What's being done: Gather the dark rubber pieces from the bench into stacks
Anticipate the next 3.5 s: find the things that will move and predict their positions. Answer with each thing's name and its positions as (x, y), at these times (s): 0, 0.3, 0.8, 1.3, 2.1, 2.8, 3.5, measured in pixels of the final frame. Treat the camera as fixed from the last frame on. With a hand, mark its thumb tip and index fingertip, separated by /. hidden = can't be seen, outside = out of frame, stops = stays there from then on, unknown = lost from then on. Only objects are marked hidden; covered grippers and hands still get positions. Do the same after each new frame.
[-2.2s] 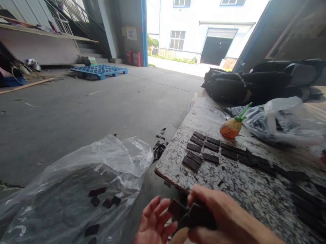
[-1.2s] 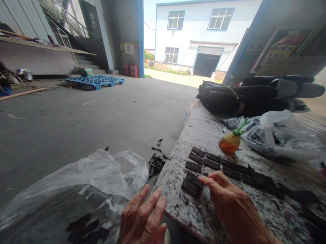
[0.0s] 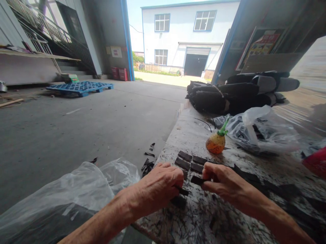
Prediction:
stack of dark rubber pieces: (181, 191) (177, 191) (176, 191) (173, 198) (183, 163) (186, 164) (181, 187)
dark rubber piece: (199, 181) (181, 173) (181, 172) (181, 171) (199, 164) (196, 165) (199, 159)
left hand: (175, 191)/(177, 189) (171, 201)/(177, 196) (169, 203)/(175, 196) (168, 207)/(171, 200) (179, 168)/(183, 162) (181, 167)/(185, 163) (175, 192)/(177, 186)
right hand: (204, 184)/(205, 185) (188, 177)/(183, 172) (188, 178)/(184, 172) (193, 173)/(193, 171) (204, 170)/(200, 166) (201, 170)/(201, 166) (201, 163)/(199, 157)

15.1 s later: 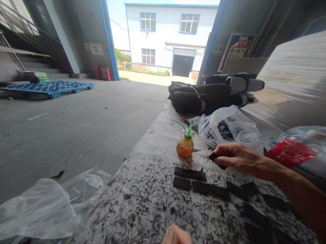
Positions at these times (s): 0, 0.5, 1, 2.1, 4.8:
long dark rubber strip: (190, 174) (190, 174) (190, 174) (195, 170) (183, 167)
dark rubber piece: (217, 160) (232, 176) (224, 175) hidden hidden
right hand: (217, 160)/(217, 162) (241, 176)/(237, 177) (224, 173)/(225, 177) (204, 177)/(203, 174) unknown

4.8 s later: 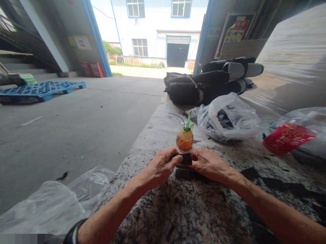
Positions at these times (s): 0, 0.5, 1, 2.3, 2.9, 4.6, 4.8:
left hand: (183, 157)/(180, 164) (179, 155)/(176, 160) (179, 156)/(178, 162) (180, 160)/(181, 162) (188, 169)/(189, 167) unknown

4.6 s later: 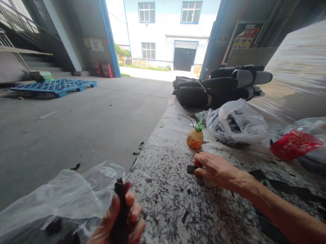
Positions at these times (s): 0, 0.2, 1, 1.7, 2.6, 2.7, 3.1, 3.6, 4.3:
stack of dark rubber pieces: hidden hidden (175, 221) (191, 222) (207, 234) (207, 236) outside outside outside
dark rubber piece: hidden hidden hidden hidden (230, 178) (230, 183) outside outside hidden
right hand: (199, 172)/(198, 169) (198, 172)/(199, 171) (203, 187)/(199, 189) (220, 191)/(222, 189) (239, 182)/(239, 180) (239, 188)/(242, 188) outside outside outside/(291, 236)

